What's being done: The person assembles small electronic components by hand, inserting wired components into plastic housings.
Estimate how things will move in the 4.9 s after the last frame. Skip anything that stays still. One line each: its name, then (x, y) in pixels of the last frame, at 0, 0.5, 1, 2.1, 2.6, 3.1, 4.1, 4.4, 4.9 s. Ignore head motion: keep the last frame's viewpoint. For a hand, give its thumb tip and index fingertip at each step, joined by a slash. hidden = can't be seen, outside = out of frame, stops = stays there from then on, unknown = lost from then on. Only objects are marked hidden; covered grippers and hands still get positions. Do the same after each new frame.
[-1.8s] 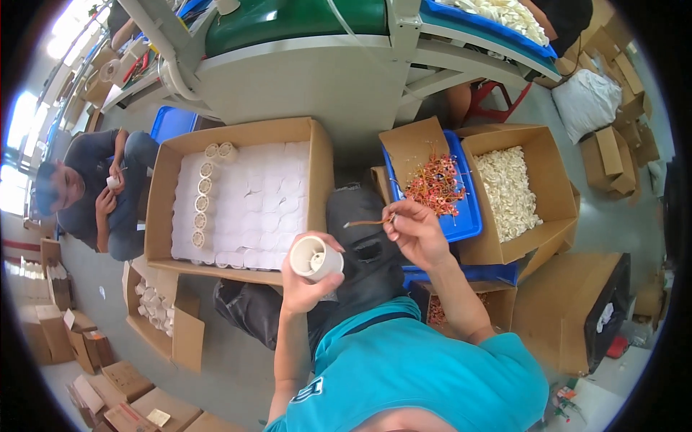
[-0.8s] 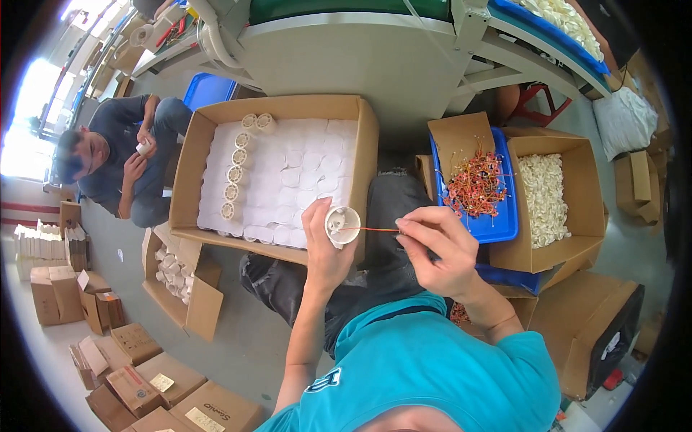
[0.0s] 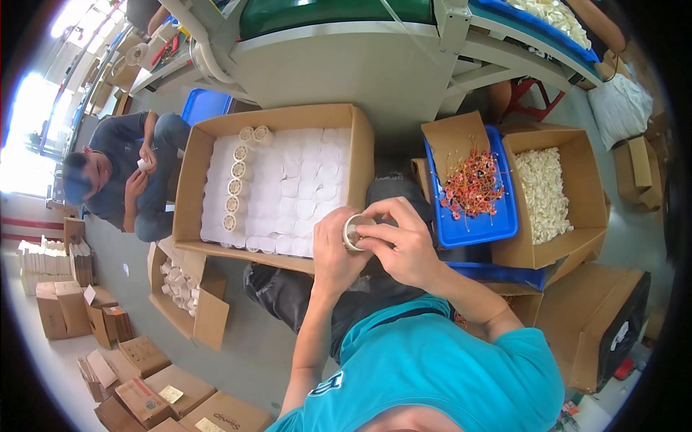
white cylindrical plastic housing: (358, 232) (362, 240) (364, 247) (365, 175) (247, 2) outside outside outside hidden
white cylindrical plastic housing: (230, 222) (230, 222) (230, 222) (230, 222) (230, 222) (230, 222) (230, 214) (320, 249) (351, 272)
small component with orange wires: hidden hidden hidden hidden hidden hidden (488, 205) (389, 215) (383, 239)
left hand: (368, 238)/(350, 212) (375, 239)/(358, 220) (379, 246)/(361, 227) (372, 187)/(357, 154) (270, 2)/outside (268, 104)/(243, 90) (243, 225)/(222, 215) (343, 261)/(334, 228) (375, 290)/(363, 262)
right hand: (366, 243)/(362, 230) (366, 246)/(361, 234) (369, 250)/(364, 242) (409, 203)/(408, 189) (463, 227)/(473, 213) (486, 215)/(488, 208) (484, 209)/(484, 197) (408, 220)/(400, 206) (398, 235)/(390, 221)

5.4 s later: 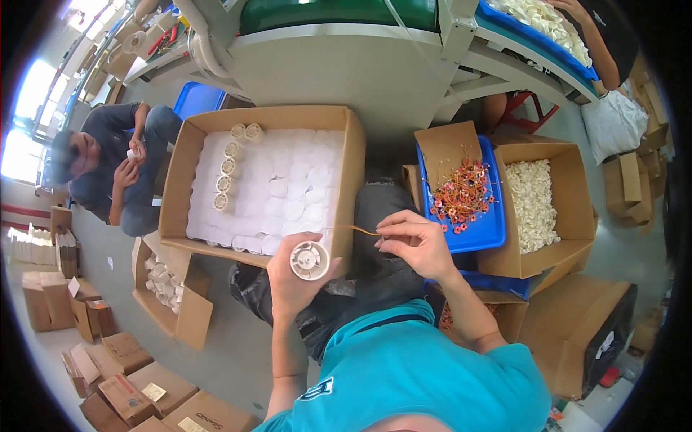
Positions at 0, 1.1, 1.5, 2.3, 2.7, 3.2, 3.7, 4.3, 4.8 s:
white cylindrical plastic housing: (309, 260) (330, 246) (342, 247) (348, 248) (348, 248) (352, 233) outside outside outside
small component with orange wires: (368, 232) (344, 246) (340, 248) (345, 247) (345, 247) (351, 234) hidden hidden hidden
left hand: (339, 264)/(318, 243) (342, 247)/(329, 228) (352, 245)/(342, 229) (352, 245)/(345, 228) (352, 244)/(346, 225) (357, 233)/(348, 212) (272, 1)/outside (269, 78)/(253, 61) (237, 208)/(218, 197)
right hand: (386, 244)/(381, 233) (363, 253)/(356, 242) (347, 254)/(340, 245) (349, 252)/(344, 245) (349, 251)/(344, 243) (361, 239)/(357, 225) (463, 235)/(468, 226) (473, 229)/(475, 225) (482, 219)/(481, 213)

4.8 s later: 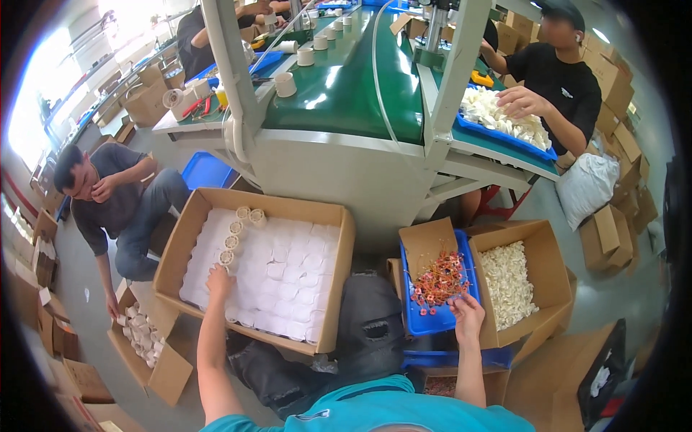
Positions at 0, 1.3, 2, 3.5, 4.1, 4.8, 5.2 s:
white cylindrical plastic housing: (220, 270) (352, 335) (332, 323) (350, 330) (358, 335) (303, 175) (274, 75)
small component with orange wires: (452, 298) (369, 313) (363, 328) (345, 331) hidden hidden hidden
left hand: (233, 280)/(217, 266) (352, 350)/(350, 325) (342, 319)/(326, 305) (362, 335)/(355, 316) (369, 340)/(363, 321) (302, 187)/(289, 159) (274, 76)/(257, 63)
right hand: (460, 300)/(459, 295) (379, 315)/(378, 308) (378, 327)/(376, 315) (352, 336)/(346, 328) (359, 339)/(355, 330) (422, 335)/(422, 327) (447, 405)/(453, 401)

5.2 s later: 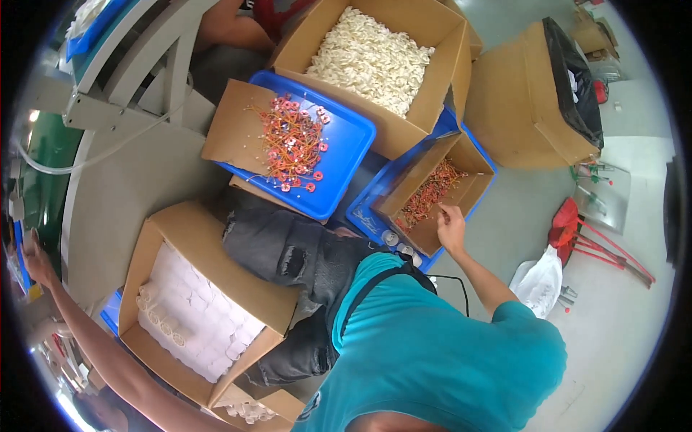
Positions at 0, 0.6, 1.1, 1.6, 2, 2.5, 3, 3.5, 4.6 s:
blue plastic tray: (112, 311) (112, 311) (112, 311) (112, 311) (112, 311) (137, 390) (146, 380) (323, 260) (415, 223)
bunch of orange wired components: hidden hidden hidden hidden hidden hidden (428, 183) (442, 192) (411, 265)
left hand: (32, 233)/(22, 247) (142, 326)/(122, 326) (145, 400)/(151, 393) (139, 380)/(146, 368) (141, 383)/(149, 372) (168, 424)/(151, 390) (193, 427)/(183, 422) (327, 343)/(303, 321) (398, 281)/(390, 253)
right hand: (438, 215)/(438, 206) (426, 182)/(434, 163) (417, 169)/(430, 152) (422, 169)/(431, 149) (420, 167)/(430, 149) (420, 167)/(428, 154) (417, 177)/(418, 169) (447, 190)/(444, 182) (426, 275)/(422, 237)

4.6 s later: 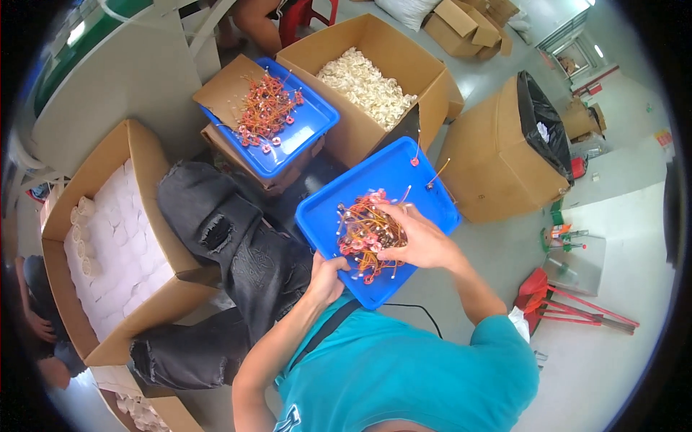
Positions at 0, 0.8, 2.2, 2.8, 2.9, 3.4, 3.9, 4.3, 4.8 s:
blue plastic tray: (377, 221) (301, 214) (323, 215) (335, 211) (311, 210) (189, 230) (41, 325) hidden hidden
bunch of orange wired components: (368, 235) (297, 232) (321, 233) (324, 234) (301, 236) (198, 258) hidden hidden hidden
bunch of orange wired components: hidden (392, 212) (448, 183) (353, 200) (323, 194) (199, 195) (84, 287) (63, 290) hidden
left hand: (349, 266)/(346, 234) (251, 305)/(242, 274) (300, 277)/(289, 241) (299, 281)/(289, 238) (279, 287)/(267, 245) (218, 315)/(193, 285) (129, 353)/(111, 343) (100, 348)/(87, 341) (94, 283)/(90, 281)
right hand: (383, 252)/(382, 204) (367, 228)/(383, 207) (457, 189)/(455, 163) (381, 209)/(356, 173) (368, 202)/(324, 161) (262, 204)/(216, 198) (231, 194)/(203, 185) (306, 178)/(293, 163) (320, 163)/(316, 153)

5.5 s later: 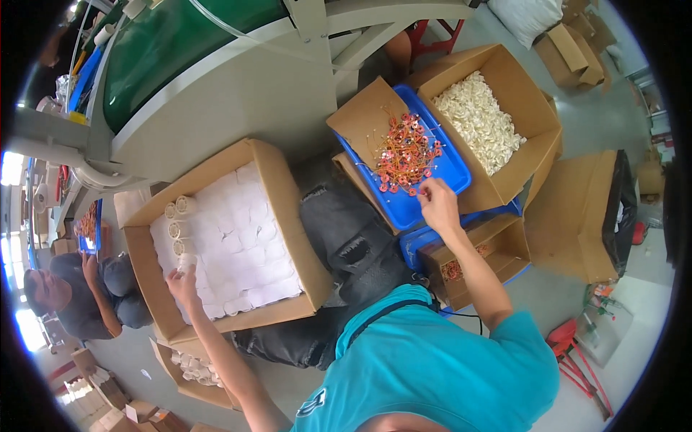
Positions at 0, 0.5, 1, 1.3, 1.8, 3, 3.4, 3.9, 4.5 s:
white cylindrical plastic housing: (186, 262) (334, 300) (323, 314) (309, 291) (310, 296) (317, 295) (315, 295) (317, 289) (105, 104)
small component with orange wires: (416, 192) (349, 238) (352, 252) (350, 251) (326, 275) (323, 278) (319, 280) hidden hidden
left hand: (194, 265)/(178, 266) (362, 288)/(336, 263) (357, 305)/(325, 280) (341, 267)/(299, 258) (339, 271)/(308, 261) (336, 266)/(313, 259) (334, 267)/(311, 260) (336, 262)/(314, 256) (151, 85)/(114, 81)
right hand: (421, 197)/(423, 191) (367, 245)/(353, 229) (365, 246)/(356, 234) (373, 240)/(364, 225) (342, 269)/(330, 264) (331, 284)/(321, 274) (327, 282)/(319, 276) (328, 277)/(320, 271) (404, 193)/(400, 176)

